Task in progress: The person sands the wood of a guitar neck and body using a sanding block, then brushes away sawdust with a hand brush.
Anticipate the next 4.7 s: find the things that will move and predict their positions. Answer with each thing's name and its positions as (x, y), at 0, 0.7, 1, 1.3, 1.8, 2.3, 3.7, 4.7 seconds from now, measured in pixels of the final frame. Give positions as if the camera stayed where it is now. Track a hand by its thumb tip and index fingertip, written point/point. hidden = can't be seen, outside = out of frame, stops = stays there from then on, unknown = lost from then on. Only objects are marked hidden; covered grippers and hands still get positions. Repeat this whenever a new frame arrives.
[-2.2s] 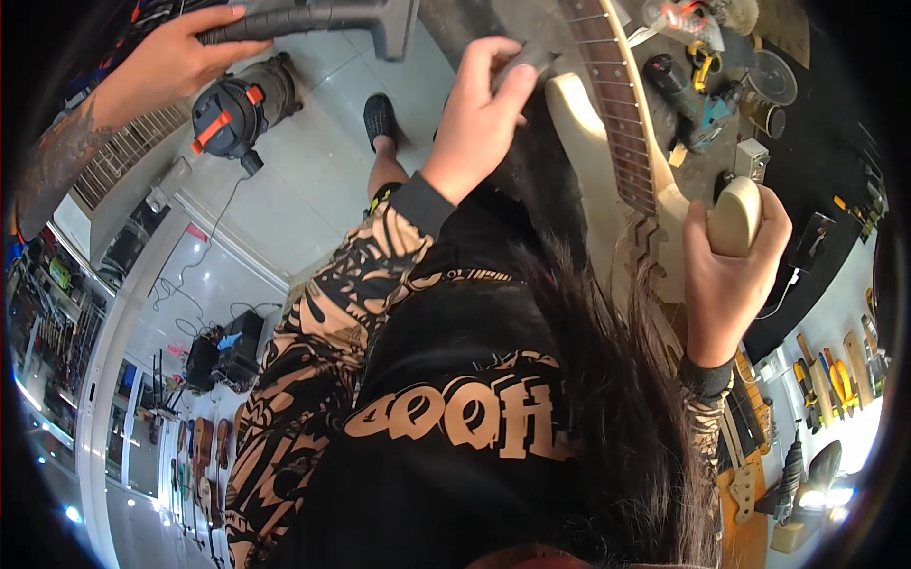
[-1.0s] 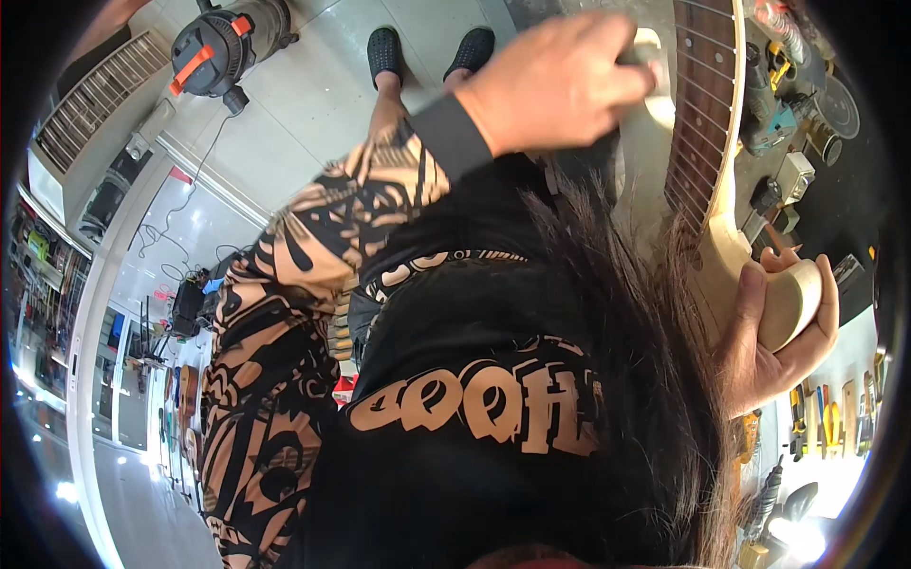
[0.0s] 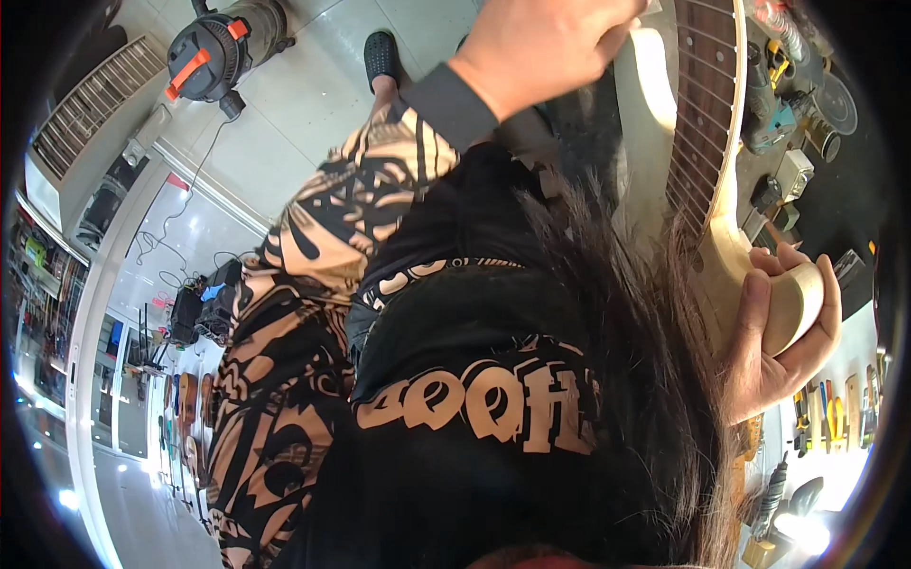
unfinished wooden electric guitar: (686, 235) (716, 195) (717, 175) (703, 172) (697, 173) (703, 173) (688, 176) (738, 198)
gray sanding block: (643, 7) (648, 91) (639, 50) (632, 43) (679, 142) (675, 130) (589, 10) (449, 4)
left hand: (644, 41)/(638, 25) (605, 94)/(661, 91) (615, 75)/(662, 59) (613, 66)/(652, 65) (669, 135)/(691, 165) (654, 118)/(675, 153) (575, 57)/(614, 17) outside
right hand: (758, 264)/(819, 254) (673, 302)/(758, 272) (687, 320)/(730, 283) (666, 326)/(711, 287) (656, 324)/(717, 299) (664, 316)/(737, 306) (674, 322)/(699, 319) (702, 298)/(770, 258)

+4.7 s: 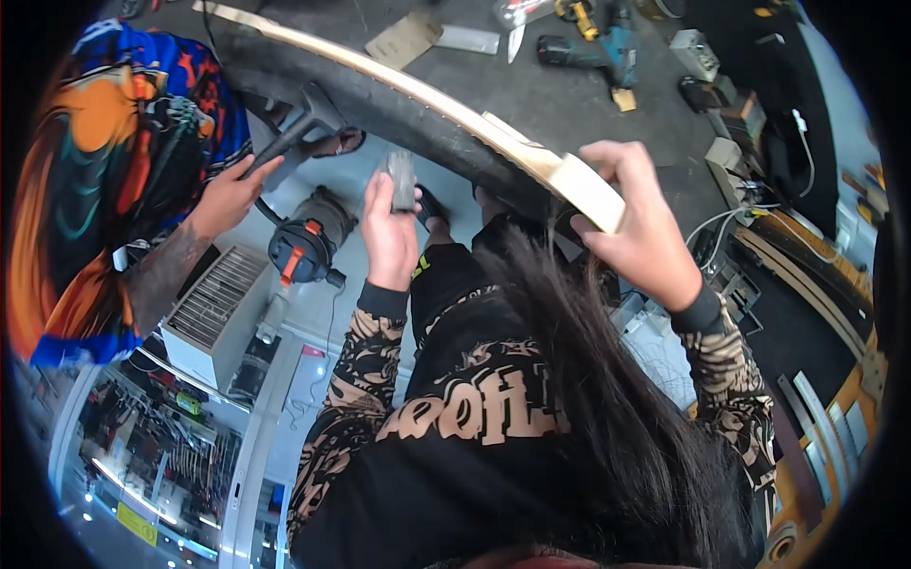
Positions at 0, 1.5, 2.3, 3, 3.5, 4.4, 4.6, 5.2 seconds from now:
unfinished wooden electric guitar: (534, 159) (618, 169) (548, 176) (521, 165) (522, 160) (539, 175) stops
gray sanding block: (401, 181) (502, 20) (515, 40) (466, 55) (420, 142) (427, 199) (522, 201) (578, 218)
left hand: (375, 176)/(382, 158) (501, 6)/outside (512, 27)/(505, 19) (465, 49)/(458, 43) (404, 140)/(405, 116) (396, 203)/(408, 179) (500, 197)/(500, 171) (576, 255)/(569, 219)
right hand: (588, 219)/(590, 158) (683, 268)/(702, 249) (690, 219)/(666, 204) (649, 175)/(638, 192) (622, 183)/(630, 172) (656, 96)/(639, 78) (540, 235)/(540, 184) (575, 229)/(565, 205)

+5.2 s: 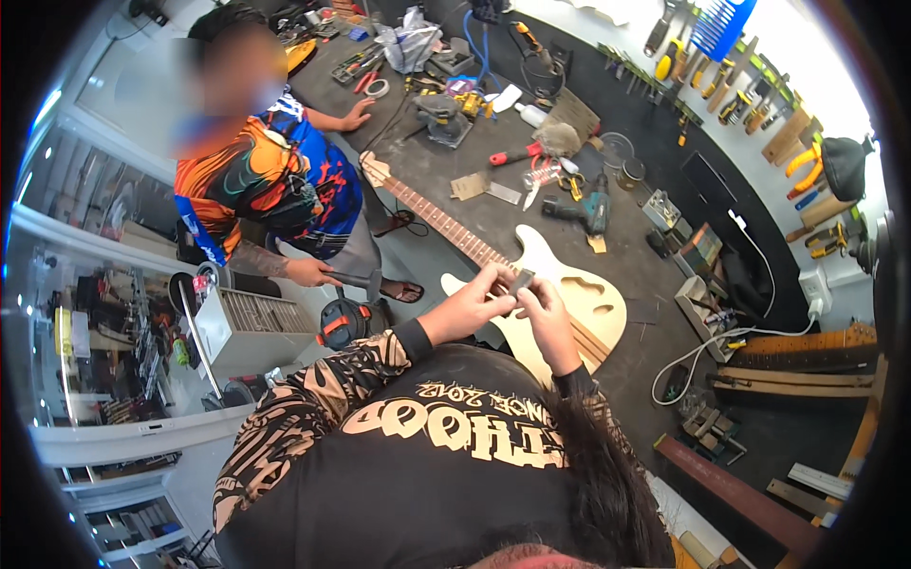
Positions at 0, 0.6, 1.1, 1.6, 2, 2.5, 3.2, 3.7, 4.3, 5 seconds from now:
unfinished wooden electric guitar: (530, 287) (530, 287) (530, 287) (530, 287) (511, 284) (512, 292) (516, 284) (517, 293) stops
gray sanding block: (521, 283) (483, 300) (475, 297) (444, 259) (524, 236) (525, 252) (485, 205) (513, 252) (516, 253) (519, 242)
left hand: (512, 301)/(514, 282) (484, 316)/(478, 301) (474, 317)/(467, 300) (447, 259)/(439, 247) (520, 245)/(523, 217) (513, 259)/(533, 239) (494, 211)/(506, 187) (511, 244)/(533, 231) (514, 248)/(535, 241) (514, 241)/(533, 235)
right hand: (518, 291)/(519, 283) (487, 305)/(483, 300) (481, 307)/(474, 293) (526, 266)/(515, 268) (548, 266)/(561, 253) (548, 271)/(561, 259) (541, 250)/(550, 242) (579, 259)/(582, 258) stops

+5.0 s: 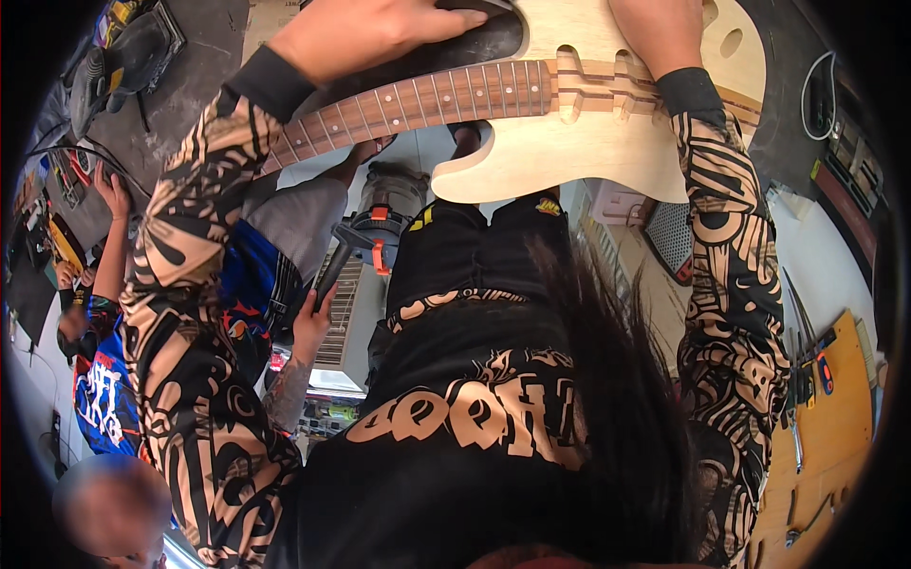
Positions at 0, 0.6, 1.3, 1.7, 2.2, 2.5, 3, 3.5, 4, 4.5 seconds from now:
gray sanding block: (477, 9) outside outside outside outside outside outside (488, 3) outside outside
left hand: (463, 14)/outside (413, 9)/outside outside outside outside (463, 3)/outside (476, 36)/outside (473, 28)/outside (475, 4)/outside outside
right hand: outside outside outside outside outside outside (468, 10)/outside outside outside outside

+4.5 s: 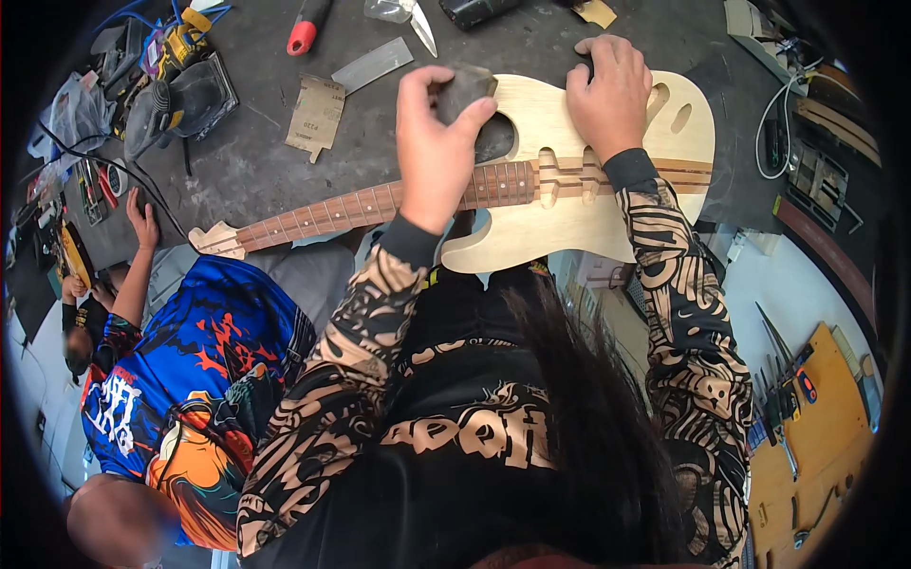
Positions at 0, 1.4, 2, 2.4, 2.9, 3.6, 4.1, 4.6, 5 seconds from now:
unfinished wooden electric guitar: (535, 181) (508, 185) (509, 188) (507, 187) (508, 187) (501, 187) (512, 189) (514, 187) (504, 188)
gray sanding block: (465, 94) (501, 88) (553, 95) (547, 94) (503, 77) (524, 93) (582, 97) (535, 90) (573, 99)
left hand: (487, 101)/(446, 72) (499, 95)/(516, 65) (555, 98)/(565, 75) (547, 96)/(557, 71) (496, 106)/(511, 67) (511, 96)/(540, 72) (578, 118)/(586, 85) (523, 109)/(539, 80) (568, 108)/(584, 81)
right hand: (584, 64)/(583, 47) (671, 58)/(675, 65) (672, 60)/(677, 66) (668, 63)/(674, 65) (671, 59)/(676, 64) (667, 54)/(671, 61) (670, 60)/(675, 63) stops

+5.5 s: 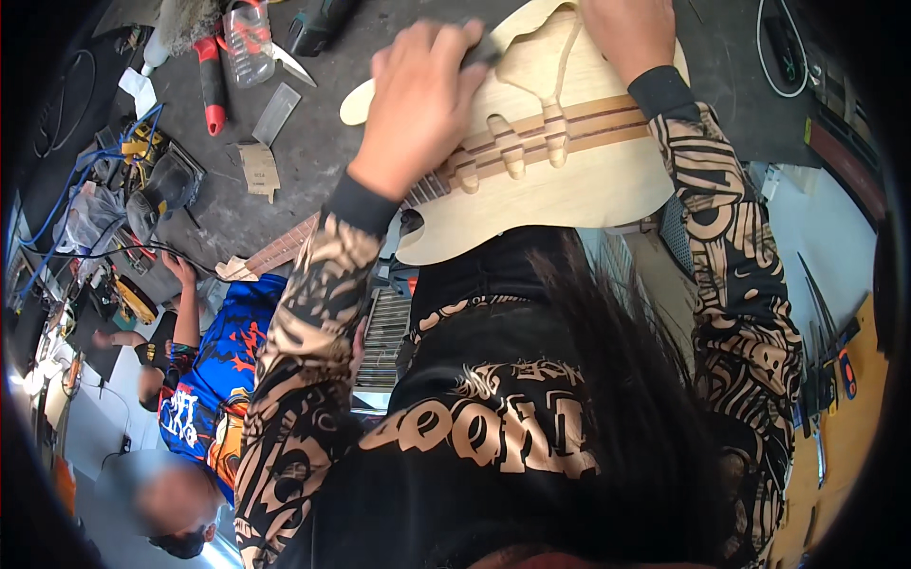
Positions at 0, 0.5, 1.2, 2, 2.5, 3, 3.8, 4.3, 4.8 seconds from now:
unfinished wooden electric guitar: (453, 174) (477, 153) (449, 164) (473, 157) (463, 169) (436, 176) (442, 177) (443, 180) (433, 165)
gray sanding block: (481, 50) (502, 28) (492, 24) (499, 32) (404, 58) (314, 101) (396, 84) (483, 48) (283, 127)
left hand: (477, 68)/(474, 32) (513, 54)/(495, 15) (507, 33)/(496, 6) (508, 54)/(498, 11) outside (291, 110)/(285, 81) (401, 101)/(410, 58) (485, 74)/(481, 25) (299, 132)/(276, 105)
right hand: outside outside outside outside outside (508, 52)/(505, 12) outside outside (599, 8)/outside

